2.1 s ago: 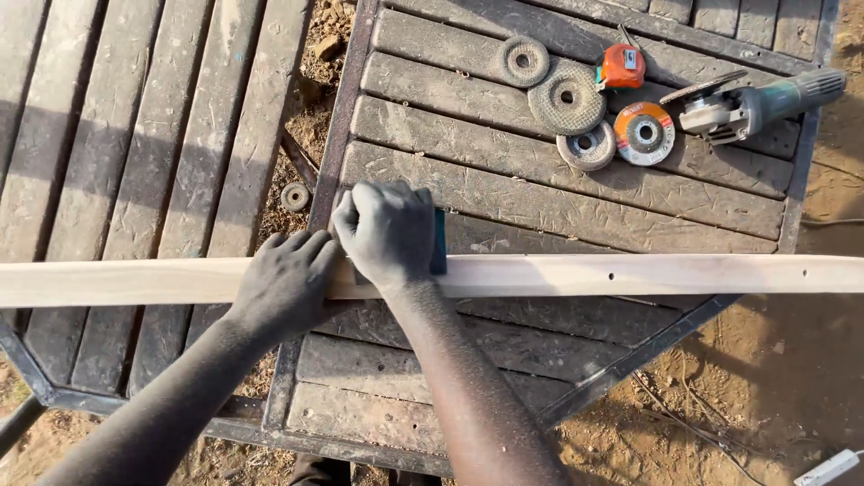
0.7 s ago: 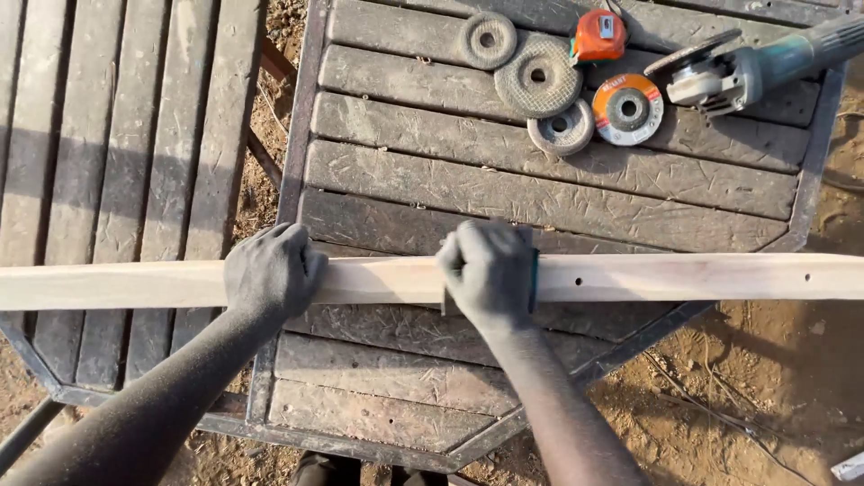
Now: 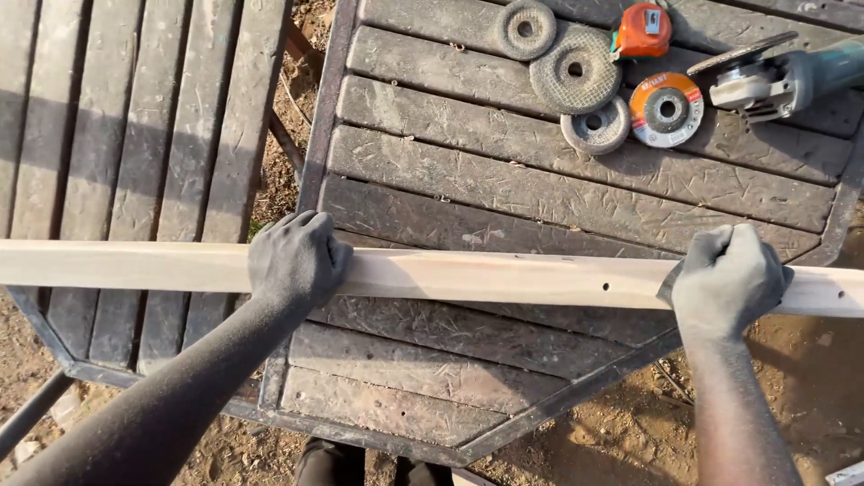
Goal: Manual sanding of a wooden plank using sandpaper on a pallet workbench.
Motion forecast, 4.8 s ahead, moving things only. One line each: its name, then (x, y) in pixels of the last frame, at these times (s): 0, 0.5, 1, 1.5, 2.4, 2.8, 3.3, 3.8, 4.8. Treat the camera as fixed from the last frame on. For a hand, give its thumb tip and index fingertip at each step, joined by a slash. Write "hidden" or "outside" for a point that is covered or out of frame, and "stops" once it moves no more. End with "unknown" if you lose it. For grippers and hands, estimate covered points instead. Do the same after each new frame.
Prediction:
long pale wooden plank with drilled holes: (405, 273) (402, 272) (411, 272) (399, 270) (368, 270) (391, 272) (402, 274) (362, 272) (364, 271)
folded grey and teal sandpaper: (715, 286) (682, 279) (604, 262) (555, 264) (453, 244) (645, 273) (645, 287) (462, 282) (460, 275)
left hand: (333, 247)/(324, 245) (325, 245)/(316, 243) (331, 245)/(321, 245) (330, 245)/(322, 240) (325, 241)/(320, 241) (327, 242)/(321, 242) (324, 248)/(316, 246) (328, 247)/(319, 244) (357, 221)/(349, 242)
right hand: (726, 236)/(716, 254) (675, 225)/(672, 244) (566, 203)/(570, 219) (514, 219)/(518, 227) (386, 199)/(394, 218) (618, 210)/(624, 230) (633, 222)/(630, 244) (388, 235)/(403, 243) (393, 216)/(407, 230)

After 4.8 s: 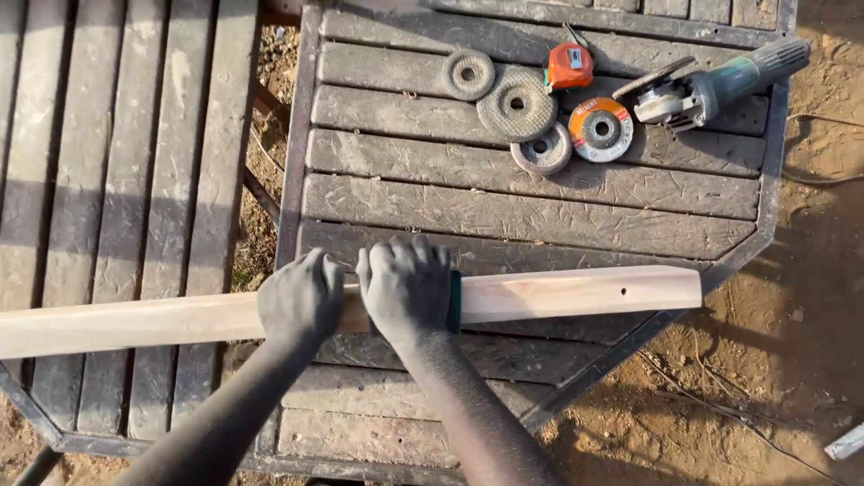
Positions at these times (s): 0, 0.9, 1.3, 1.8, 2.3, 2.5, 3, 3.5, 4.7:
long pale wooden plank with drilled holes: (344, 308) (365, 310) (374, 312) (377, 309) (342, 308) (287, 311) (214, 368) (277, 356) (267, 354)
folded grey and teal sandpaper: (432, 301) (690, 292) (603, 300) (508, 313) (423, 294) (450, 303) (467, 362) (485, 318) (619, 300)
left hand: (333, 262)/(328, 283) (346, 278)/(330, 291) (350, 277)/(328, 289) (348, 279)/(328, 288) (336, 256)/(325, 280) (336, 260)/(330, 276) (337, 346)/(328, 333) (228, 317)/(213, 331) (218, 322)/(215, 331)
right hand: (364, 255)/(379, 266) (695, 242)/(687, 267) (589, 262)/(586, 276) (453, 279)/(459, 297) (355, 245)/(368, 260) (409, 248)/(421, 265) (432, 335)/(445, 356) (438, 277)/(445, 294) (602, 245)/(608, 268)

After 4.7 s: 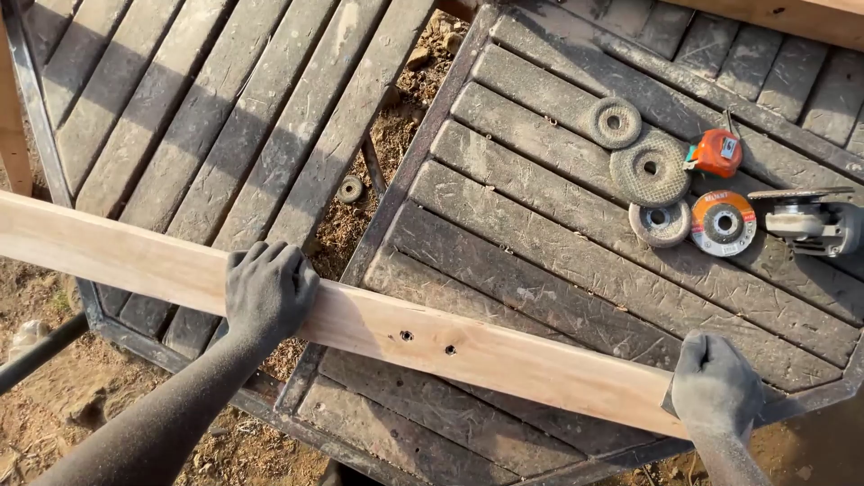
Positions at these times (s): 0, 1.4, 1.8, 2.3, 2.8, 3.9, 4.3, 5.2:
long pale wooden plank with drilled holes: (337, 315) (433, 361) (411, 356) (457, 374) (516, 375) (577, 383) (567, 389) (606, 387)
folded grey and teal sandpaper: (695, 396) (716, 400) (684, 381) (684, 379) (709, 382) (620, 318) (708, 385) (793, 325)
left hand: (307, 266)/(298, 274) (555, 342)/(543, 346) (548, 342)/(530, 328) (543, 383)/(498, 408) (542, 377)/(508, 406) (543, 383)/(511, 407) (542, 383)/(508, 408) (543, 376)/(511, 399)
right hand: (696, 334)/(690, 359) (697, 351)/(702, 357) (689, 350)/(693, 346) (672, 371)/(678, 360) (723, 420)/(719, 356) (631, 364)/(642, 318) (726, 407)/(736, 375) (822, 406)/(805, 396)

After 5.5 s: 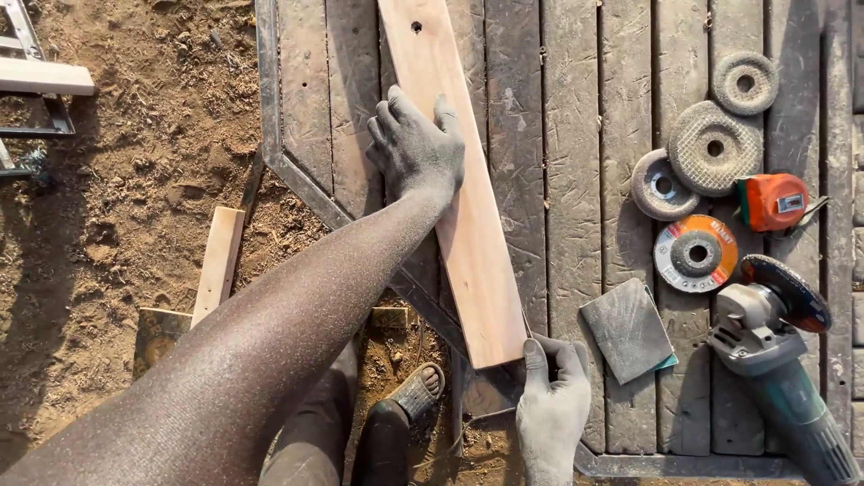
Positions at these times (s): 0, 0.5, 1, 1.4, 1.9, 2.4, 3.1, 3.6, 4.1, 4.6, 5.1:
long pale wooden plank with drilled holes: (456, 196) (457, 194) (463, 190) (463, 202) (464, 199) (463, 192) (453, 176) (457, 183) (465, 199) stops
folded grey and teal sandpaper: (628, 331) (628, 331) (628, 331) (595, 341) (544, 333) (485, 348) (475, 325) (491, 312) (487, 317) (490, 359) (482, 335)
thin wood splinter: (527, 324) (606, 335) (685, 386) (661, 380) (633, 374) (608, 368) stops
right hand: (532, 343)/(527, 342) (608, 341)/(599, 340) (660, 403)/(690, 391) (562, 389)/(596, 325) (543, 371)/(545, 333) (467, 389)/(476, 335) (432, 350)/(439, 306) (466, 354)/(459, 288) (455, 360)/(454, 300) (458, 411)/(459, 338) (454, 378)/(449, 312)

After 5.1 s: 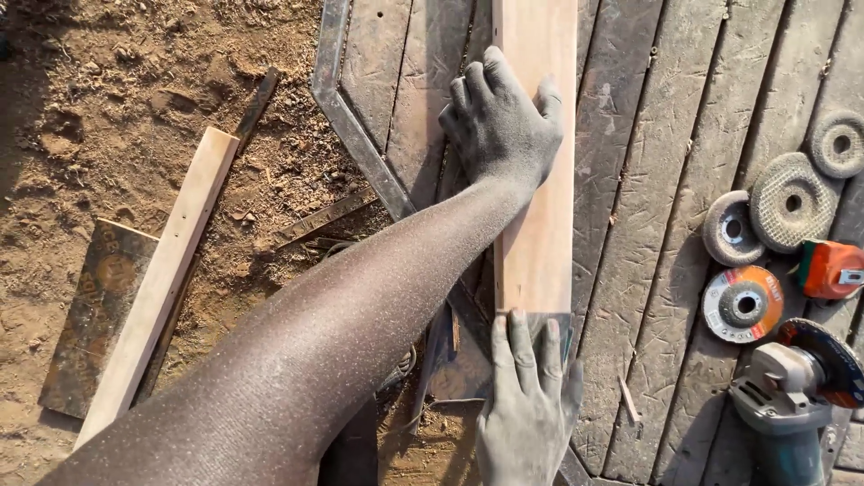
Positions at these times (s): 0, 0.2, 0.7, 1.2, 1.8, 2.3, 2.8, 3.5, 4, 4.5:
long pale wooden plank with drilled holes: (536, 203) (536, 200) (538, 192) stops
folded grey and teal sandpaper: (532, 351) (531, 274) (530, 300) (532, 326) (534, 311) (597, 317) (528, 310) (534, 293) (533, 385) (546, 375)
right hand: (487, 389)/(503, 319) (474, 307)/(499, 247) (468, 344)/(500, 270) (470, 346)/(507, 295) (476, 336)/(505, 281) (612, 320)/(642, 308) (482, 364)/(568, 300) (494, 318)/(517, 271) (508, 403)/(508, 363) (496, 396)/(536, 332)

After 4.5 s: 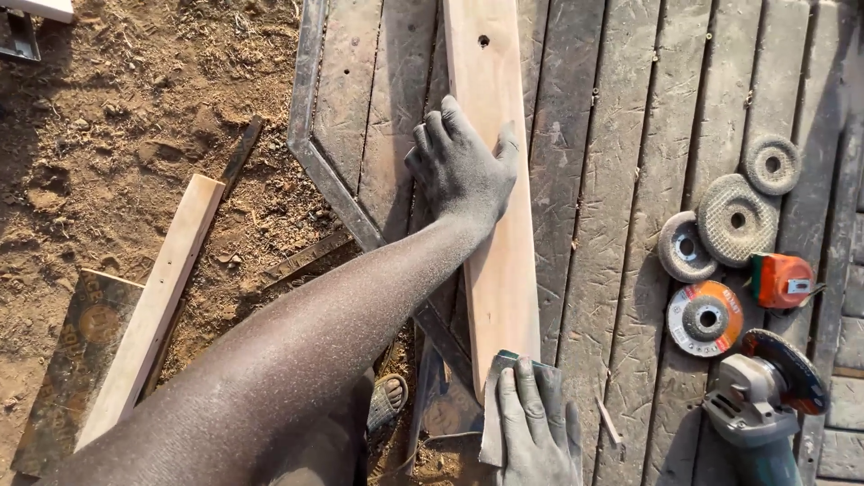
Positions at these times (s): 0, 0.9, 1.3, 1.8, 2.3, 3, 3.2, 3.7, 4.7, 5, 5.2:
long pale wooden plank with drilled holes: (499, 223) (497, 218) (496, 211) (486, 137) (483, 72) (484, 59) (482, 88) (487, 123) (483, 49) (478, 38) (482, 34)
folded grey and teal sandpaper: (520, 402) (516, 313) (518, 361) (519, 262) (519, 237) (537, 183) (530, 173) (528, 177) (537, 153) (526, 36) (534, 226)
left hand: (507, 130)/(446, 105) (504, 131)/(444, 105) (496, 127)/(444, 104) (461, 119)/(450, 103) (459, 113)/(444, 93) (467, 113)/(447, 92) (465, 118)/(446, 97) (463, 119)/(447, 104) (458, 86)/(452, 104) stops
right hand: (473, 427)/(507, 360) (517, 358)/(509, 282) (500, 398)/(496, 342) (518, 307)/(505, 235) (512, 270)/(502, 211) (543, 198)/(566, 196) (537, 194)/(543, 166) (488, 164)/(552, 151) (517, 133)/(560, 140) (503, 14)/(535, 16) (517, 214)/(553, 202)

